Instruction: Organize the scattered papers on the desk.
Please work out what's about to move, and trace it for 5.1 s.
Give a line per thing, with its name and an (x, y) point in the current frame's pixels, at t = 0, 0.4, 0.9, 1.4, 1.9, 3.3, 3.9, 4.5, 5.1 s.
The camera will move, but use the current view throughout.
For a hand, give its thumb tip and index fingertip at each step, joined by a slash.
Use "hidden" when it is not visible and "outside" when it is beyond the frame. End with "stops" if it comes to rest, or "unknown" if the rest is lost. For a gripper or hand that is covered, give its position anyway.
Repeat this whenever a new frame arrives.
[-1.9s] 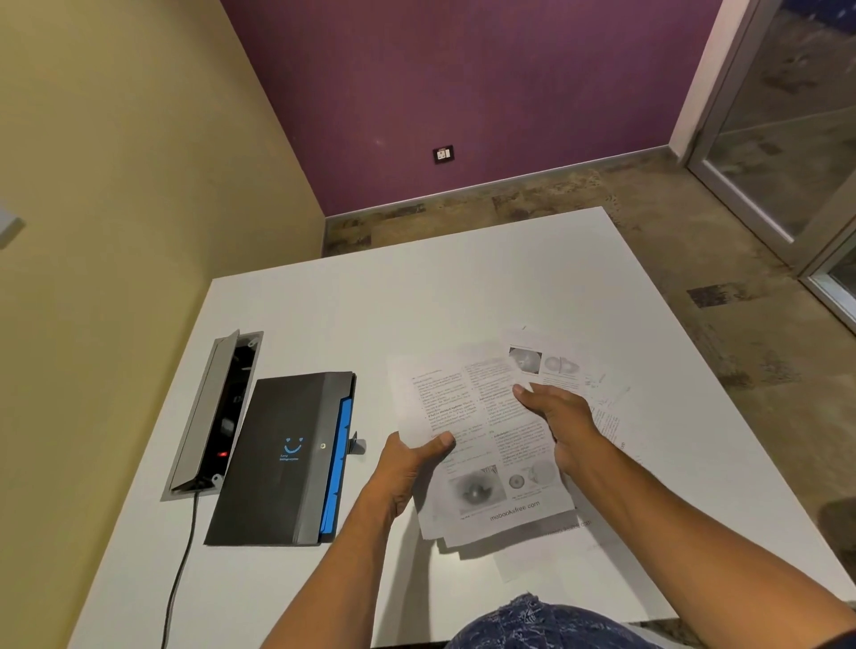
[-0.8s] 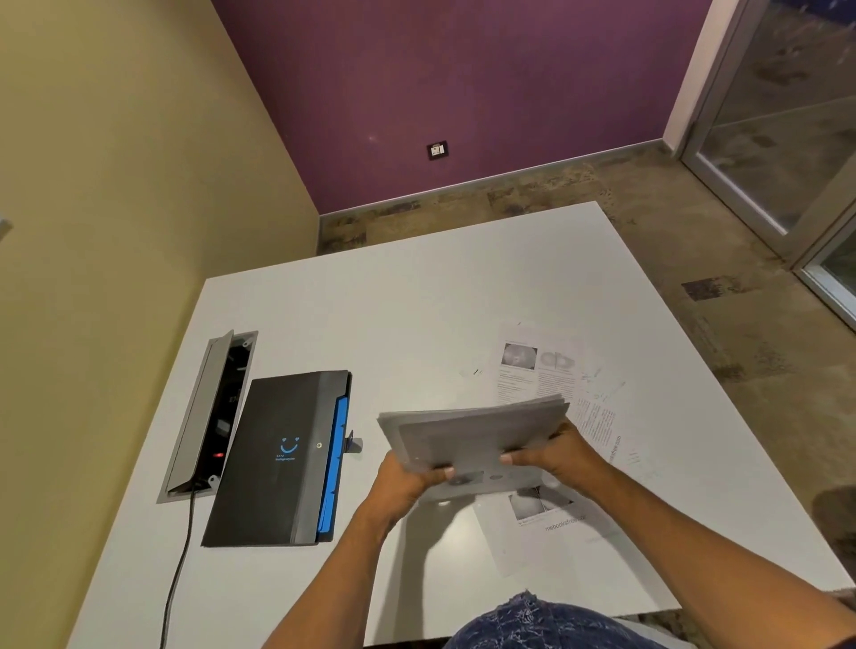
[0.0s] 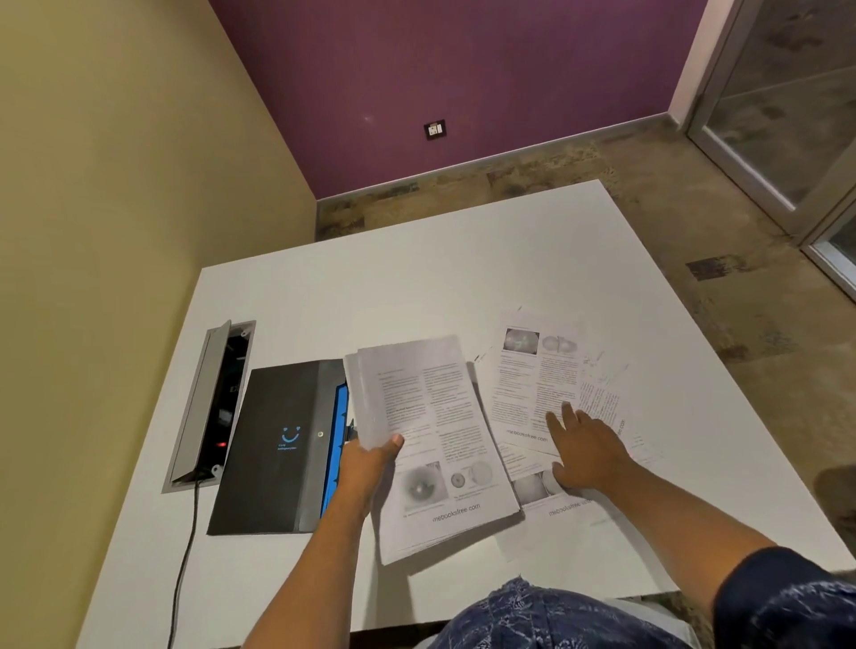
stack of printed papers: (431, 446) (431, 456) (433, 457) (441, 478) (453, 455) (472, 442) (441, 474) stops
printed sheet with dark photo and two diagrams: (535, 381) (534, 383) (533, 364) (457, 396) (455, 443) (470, 461) (444, 483) (436, 482) (445, 475)
printed sheet with eye drawings: (595, 401) (595, 401) (595, 401) (595, 401) (595, 401) (595, 401) (556, 403) (545, 400) (548, 400)
left hand: (404, 440)/(391, 436) (404, 450)/(393, 446) (405, 452)/(396, 445) (413, 452)/(411, 444) (409, 439)/(420, 447) (453, 451)/(443, 430) (415, 463)/(404, 458) (403, 472)/(394, 467) (409, 466)/(401, 462)
right hand: (552, 463)/(555, 410) (552, 460)/(551, 416) (574, 433)/(557, 414) (529, 460)/(499, 435) (528, 420)/(523, 389) (495, 455)/(507, 434) (548, 483)/(564, 417) (555, 474)/(559, 420) (598, 436)/(598, 416)

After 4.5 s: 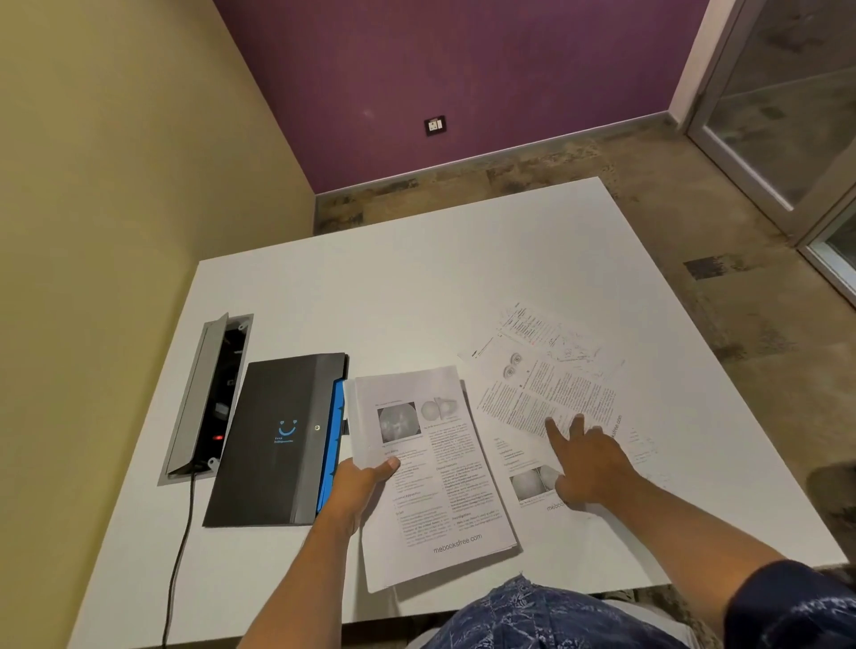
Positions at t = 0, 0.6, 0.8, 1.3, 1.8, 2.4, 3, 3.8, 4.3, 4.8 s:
stack of printed papers: (428, 472) (433, 470) (444, 468) (451, 458) (442, 460) (432, 444) (456, 433) (461, 411) (468, 422) (466, 430)
printed sheet with dark photo and two diagrams: (432, 472) (437, 470) (447, 468) (455, 457) (446, 459) (434, 440) hidden hidden hidden hidden
printed sheet with eye drawings: (542, 395) (545, 394) (551, 393) (554, 390) (522, 343) (448, 327) (443, 406) (456, 410) (464, 419) (468, 426)
left hand: (399, 466)/(390, 461) (406, 460)/(397, 455) (415, 456)/(407, 452) (423, 449)/(415, 442) (413, 449)/(407, 445) (414, 430)/(406, 426) (408, 412)/(420, 416) (450, 432)/(436, 400) (449, 441)/(431, 406) (444, 421)/(434, 413)
right hand: (550, 469)/(555, 415) (593, 431)/(594, 412) (594, 439)/(619, 393) (592, 428)/(612, 390) (583, 354)/(584, 350) (520, 372)/(521, 364) (504, 405)/(521, 402) (486, 423)/(490, 397) (499, 446)/(505, 412) (498, 406)/(499, 393)

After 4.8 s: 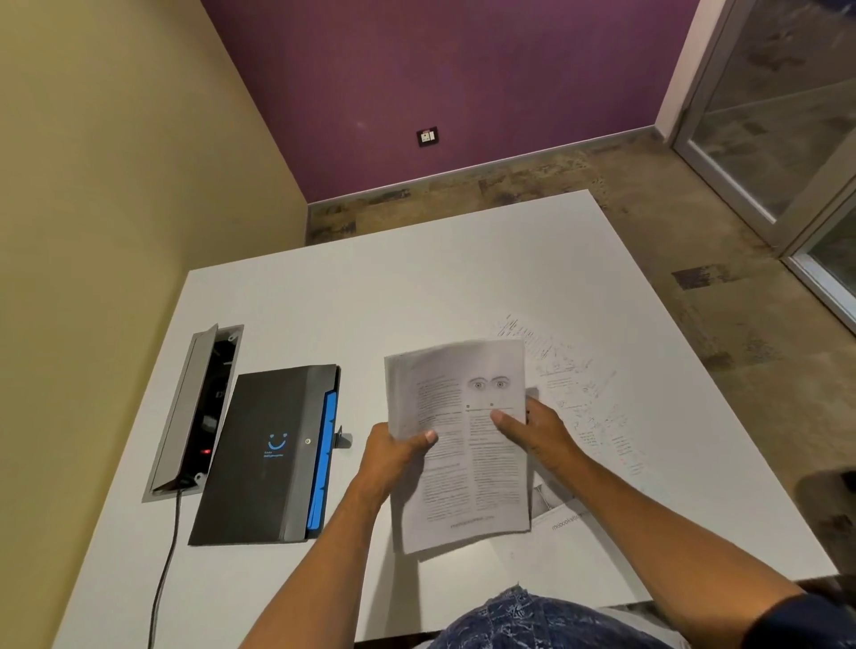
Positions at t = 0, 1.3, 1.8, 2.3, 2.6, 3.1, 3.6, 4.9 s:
stack of printed papers: (459, 444) (420, 476) (428, 476) (408, 477) (411, 478) (413, 497) (414, 489) (459, 436)
printed sheet with eye drawings: (460, 444) (423, 475) (430, 474) (411, 475) (413, 476) (406, 483) hidden hidden
printed sheet with three round photos: (546, 495) (536, 456) (561, 456) (558, 450) (562, 421) (472, 460) (465, 463) (448, 449)
left hand: (436, 435)/(427, 427) (399, 468)/(385, 462) (405, 464)/(393, 457) (385, 471)/(374, 461) (385, 471)/(374, 462) (407, 440)/(404, 424) (405, 427)/(410, 420) (375, 390)/(413, 396)
right hand: (491, 419)/(492, 406) (541, 472)/(569, 460) (581, 459)/(606, 452) (588, 457)/(588, 441) (593, 423)/(614, 380) (516, 420)/(514, 395) (501, 404)/(508, 384) (491, 385)/(490, 379)

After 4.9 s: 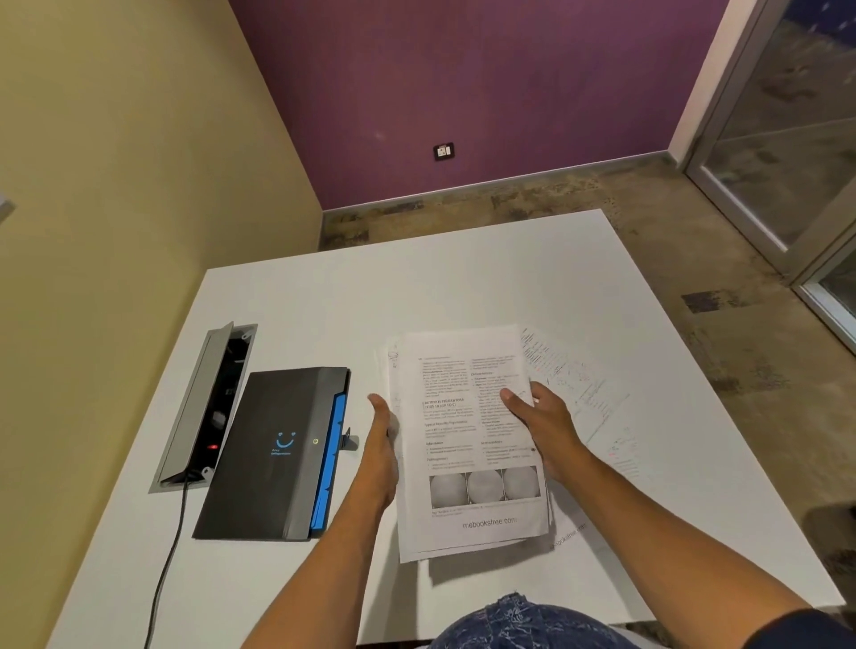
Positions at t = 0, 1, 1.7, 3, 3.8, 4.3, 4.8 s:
stack of printed papers: (468, 442) (460, 444) (439, 455) (418, 443) (464, 457) (468, 416) (468, 420)
printed sheet with three round photos: (475, 439) (467, 444) (442, 453) (420, 443) (476, 508) (484, 501) hidden
printed sheet with text and table: (562, 529) (562, 529) (537, 473) (548, 388) (481, 393) (472, 387) (471, 421)
left hand: (389, 392)/(425, 400) (445, 458)/(431, 434) (427, 458)/(422, 436) (410, 446)/(403, 423) (433, 408)/(445, 411) (449, 427)/(438, 411) (448, 457)/(433, 421)
right hand: (502, 394)/(501, 388) (492, 470)/(490, 440) (526, 455)/(546, 448) (599, 402)/(597, 401) (500, 426)/(497, 384) (503, 420)/(509, 373) (492, 443)/(508, 403)

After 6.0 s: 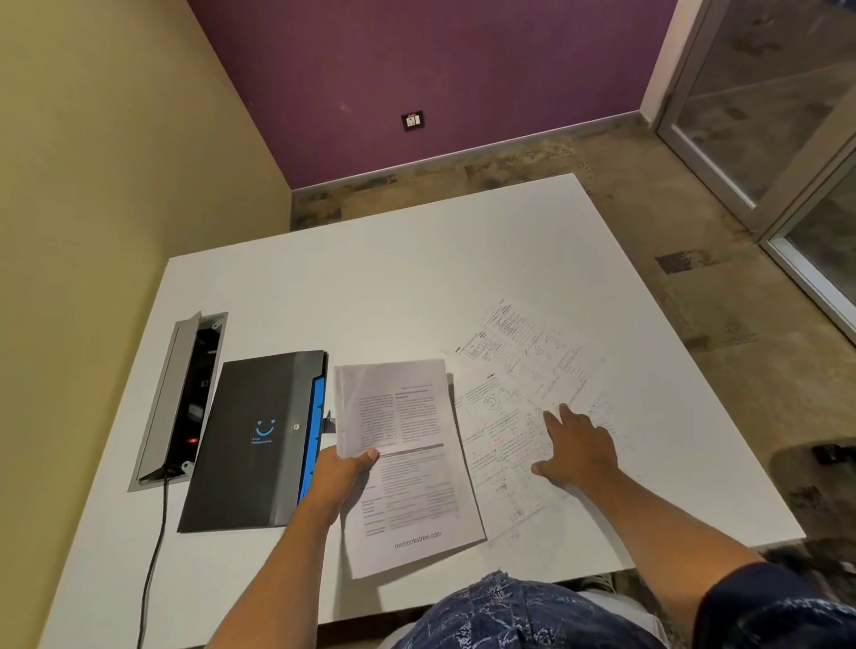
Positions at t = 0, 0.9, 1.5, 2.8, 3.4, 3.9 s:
stack of printed papers: (405, 463) (408, 452) (418, 444) (450, 390) (451, 420) (459, 414)
printed sheet with text and table: (407, 462) (410, 451) (418, 441) hidden hidden hidden
math worksheet with circle diagrams: (515, 455) (508, 413) (521, 337) (455, 390) (453, 422) (464, 406)
left hand: (378, 457)/(372, 447) (381, 446)/(375, 438) (391, 434)/(385, 418) (434, 419)/(423, 395) (431, 441)/(420, 414) (425, 424)/(423, 407)
right hand: (531, 464)/(551, 411) (516, 412)/(524, 418) (557, 343)/(557, 334) (488, 413)/(486, 383) (490, 433)/(496, 416) (490, 408)/(490, 382)

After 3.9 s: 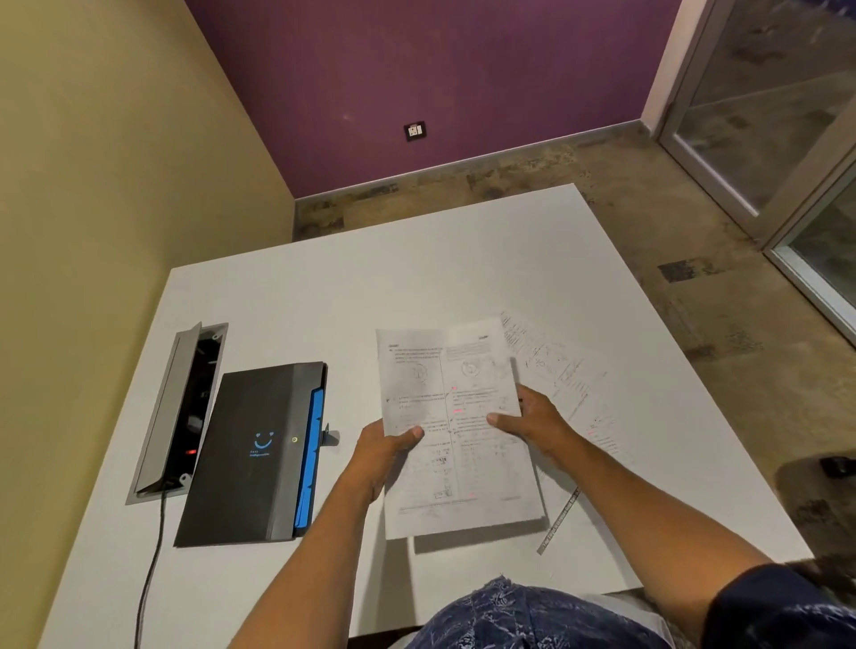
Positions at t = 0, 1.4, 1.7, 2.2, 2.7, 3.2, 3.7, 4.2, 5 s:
stack of printed papers: (457, 428) (428, 443) (434, 442) (434, 433) (427, 433) (421, 435) (431, 439) (427, 477) (413, 491)
math worksheet with circle diagrams: (457, 428) (428, 443) (434, 442) (434, 433) (427, 433) (421, 435) (431, 439) (427, 486) (407, 509)
printed sheet with black header and footer bars: (548, 479) (541, 470) (549, 431) (549, 404) (543, 399) (534, 396) (559, 307) (436, 412) (425, 440)
left hand: (423, 439)/(422, 421) (401, 452)/(396, 437) (405, 449)/(401, 434) (404, 440)/(400, 425) (398, 444)/(396, 429) (393, 443)/(390, 430) (399, 445)/(395, 428) (410, 432)/(410, 423) (406, 435)/(408, 434)
right hand: (489, 423)/(489, 396) (550, 442)/(549, 440) (589, 406)/(580, 390) (592, 395)/(597, 388) (594, 399)/(597, 394) (578, 396)/(578, 393) (612, 337)/(616, 336) (512, 412)/(516, 408) (511, 384)/(519, 384)

